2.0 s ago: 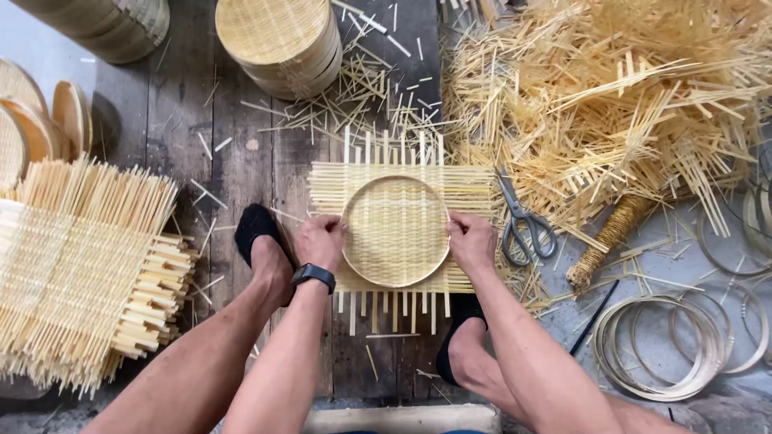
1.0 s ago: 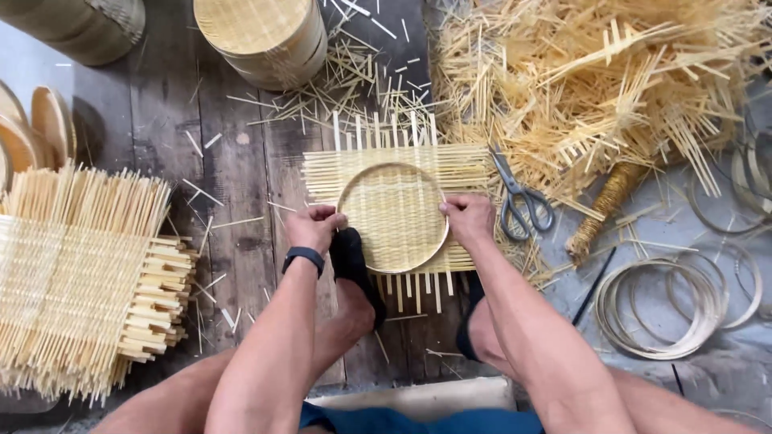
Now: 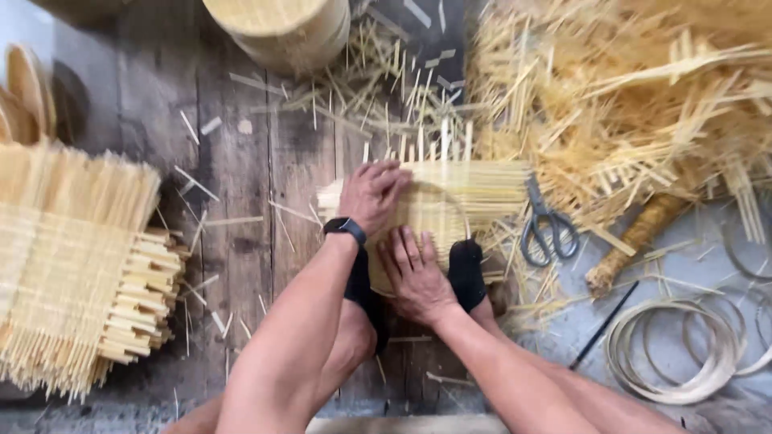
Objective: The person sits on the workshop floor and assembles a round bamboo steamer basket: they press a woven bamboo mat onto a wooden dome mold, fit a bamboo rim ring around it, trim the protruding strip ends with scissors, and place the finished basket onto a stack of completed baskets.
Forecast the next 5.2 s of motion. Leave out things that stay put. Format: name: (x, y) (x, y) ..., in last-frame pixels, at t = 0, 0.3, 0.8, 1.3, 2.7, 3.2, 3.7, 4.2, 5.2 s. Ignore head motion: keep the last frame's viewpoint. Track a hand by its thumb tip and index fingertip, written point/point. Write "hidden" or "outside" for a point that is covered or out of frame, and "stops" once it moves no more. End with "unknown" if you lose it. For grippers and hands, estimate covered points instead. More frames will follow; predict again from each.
woven bamboo mat: (417, 229) (418, 224) (406, 238) (407, 250) (444, 213) (439, 241) (431, 242) (430, 246) (440, 245)
bamboo rim ring: (415, 239) (414, 234) (406, 242) (407, 249) (435, 212) (438, 228) (435, 231) (431, 231) (447, 241)
round dark wooden mold: hidden hidden hidden hidden (437, 209) (441, 227) (438, 228) (433, 229) (450, 240)
large grey scissors: (543, 219) (543, 219) (543, 219) (543, 219) (524, 269) (493, 243) (474, 256) (509, 270) (490, 223)
left hand: (403, 181)/(405, 173) (408, 176)/(407, 169) (407, 181)/(411, 179) (404, 179)/(389, 198) (455, 241)/(448, 181) (444, 259)/(441, 200) (454, 257)/(454, 204) (451, 258)/(440, 197) (439, 265)/(472, 221)
right hand: (388, 290)/(383, 241) (380, 291)/(382, 243) (412, 234)/(413, 209) (430, 183)/(423, 198) (525, 282)/(538, 277) (505, 268)/(521, 245) (474, 259)/(476, 276) (511, 283)/(537, 265) (516, 231)/(522, 225)

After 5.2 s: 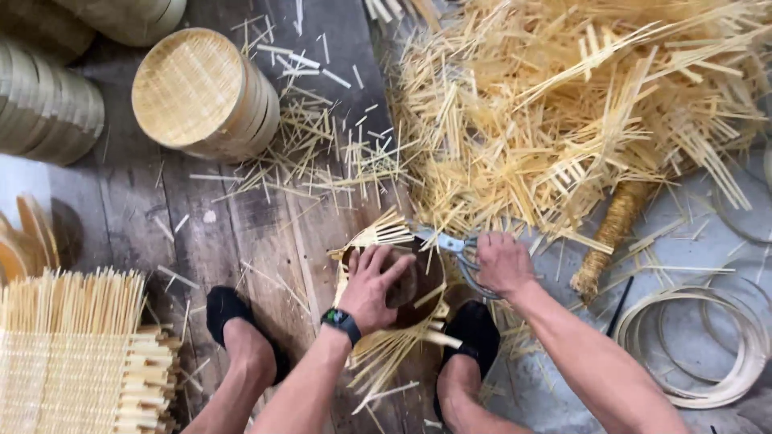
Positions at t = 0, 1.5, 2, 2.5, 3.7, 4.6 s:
woven bamboo mat: (388, 289) (382, 269) (395, 267) (394, 272) hidden hidden
large grey scissors: (463, 250) (465, 250) (462, 253) (472, 256) (448, 250) (437, 249)
fringed strip of bamboo offcuts: hidden (415, 239) (471, 247) (476, 256) (492, 268) (485, 276)
left hand: (393, 310)/(412, 261) (424, 291)/(362, 249) (415, 304)/(385, 246) (395, 315)/(404, 251) (409, 313)/(404, 257) (389, 326)/(419, 287)
right hand: (479, 256)/(485, 249) (480, 261)/(491, 241) (472, 264)/(478, 245) (480, 255)/(487, 249) (468, 267)/(478, 240) (469, 232)/(463, 236)

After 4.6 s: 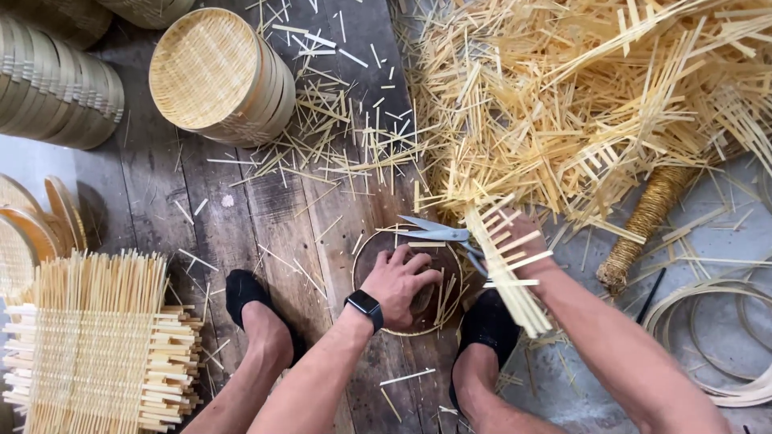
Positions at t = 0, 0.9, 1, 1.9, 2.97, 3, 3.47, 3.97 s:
woven bamboo mat: hidden hidden hidden hidden hidden hidden (402, 245) (380, 264)
bamboo rim ring: (408, 282) (413, 288) (414, 291) (412, 293) (404, 283) (403, 285) (409, 252) (380, 264)
round dark wooden mold: (409, 283) (412, 289) (412, 294) (411, 295) (402, 281) (402, 284) (422, 259) (498, 293)
large grey scissors: (458, 237) (514, 252) (518, 260) stops
fringed strip of bamboo offcuts: (507, 265) (636, 159) stops
left hand: (406, 314)/(437, 275) (403, 232)/(396, 222) (411, 230)/(405, 227) (365, 274)/(363, 271) (389, 326)/(394, 323) (388, 325)/(393, 323) (384, 282)/(376, 256) (337, 245)/(322, 241)
right hand: (490, 218)/(483, 222) (497, 272)/(508, 250) (460, 279)/(466, 265) (457, 289)/(459, 289) (449, 300)/(447, 290) (449, 301)/(448, 290) (415, 290)/(447, 238) (544, 296)/(530, 298)

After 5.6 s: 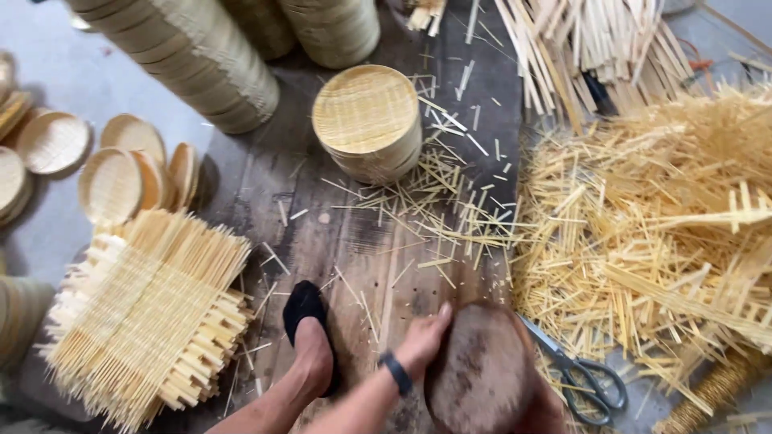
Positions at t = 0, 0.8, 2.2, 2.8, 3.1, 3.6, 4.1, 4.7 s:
round dark wooden mold: (480, 368) (471, 330) hidden hidden hidden hidden hidden hidden
woven bamboo mat: (145, 311) (129, 325) (460, 337) (456, 331) (457, 332) (458, 334) (463, 322) (463, 305)
left hand: (451, 312)/(446, 336) (213, 310)/(221, 297) (433, 352)/(407, 316) (429, 343)/(426, 316) (414, 336)/(396, 317) (417, 335)/(399, 315) (435, 376)/(469, 342) (449, 382)/(473, 330)
right hand: (536, 414)/(504, 396) (528, 370)/(512, 372) (581, 371)/(592, 358) (477, 375)/(514, 342) (481, 374)/(515, 342) (480, 377)/(515, 345) (528, 375)/(552, 357) outside

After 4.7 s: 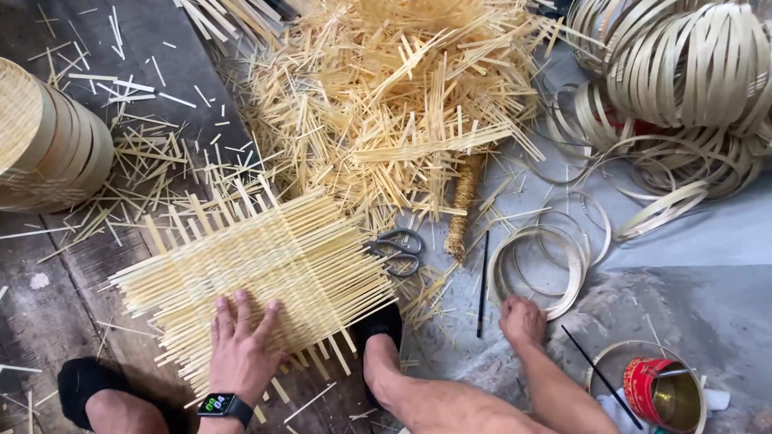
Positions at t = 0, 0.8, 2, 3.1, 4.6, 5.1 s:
woven bamboo mat: (253, 283) (256, 281) (232, 313) (232, 313) (232, 313) (222, 308)
bamboo rim ring: (537, 272) (607, 172) (348, 392) (253, 286) (275, 293) (262, 300)
left hand: (286, 355)/(277, 297) (297, 345)/(276, 293) (183, 280)/(236, 344) (163, 309)/(166, 311) (214, 323)/(205, 320) (207, 289)/(192, 273)
right hand: (504, 313)/(506, 310) (730, 183)/(682, 216) (247, 331)/(228, 325) (308, 248)/(310, 236) (318, 258)/(320, 248) (260, 333)/(253, 282)

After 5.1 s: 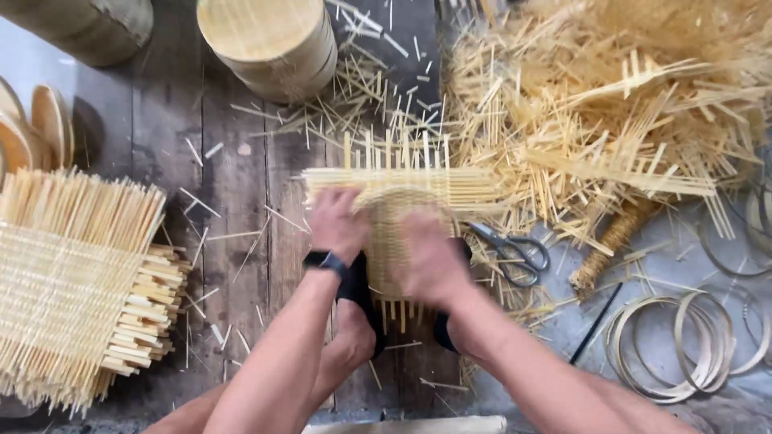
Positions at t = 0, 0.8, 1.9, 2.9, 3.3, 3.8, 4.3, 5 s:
round dark wooden mold: hidden hidden hidden (437, 195) (421, 225) (423, 231) (416, 231) (409, 247)
large grey scissors: (507, 250) (507, 250) (507, 250) (519, 249) (508, 260) (589, 219) (572, 211) (476, 247)
woven bamboo mat: (398, 231) (407, 224) (405, 234) (467, 196) (447, 211) (446, 225) (436, 228) (410, 239)
bamboo rim ring: (405, 241) (407, 241) (403, 244) (438, 204) (421, 229) (422, 234) (414, 233) (409, 248)
left hand: (367, 209)/(362, 190) (395, 186)/(394, 188) (356, 220)/(351, 220) (425, 261)/(441, 243) (445, 246)/(405, 197) (434, 264)/(417, 197) (437, 261)/(415, 202) (421, 270)/(440, 243)
right hand: (392, 267)/(406, 222) (408, 189)/(409, 186) (360, 194)/(382, 186) (531, 273)/(543, 254) (518, 288)/(519, 271) (540, 242)/(542, 236) (529, 241)/(529, 241) (461, 267)/(473, 280)

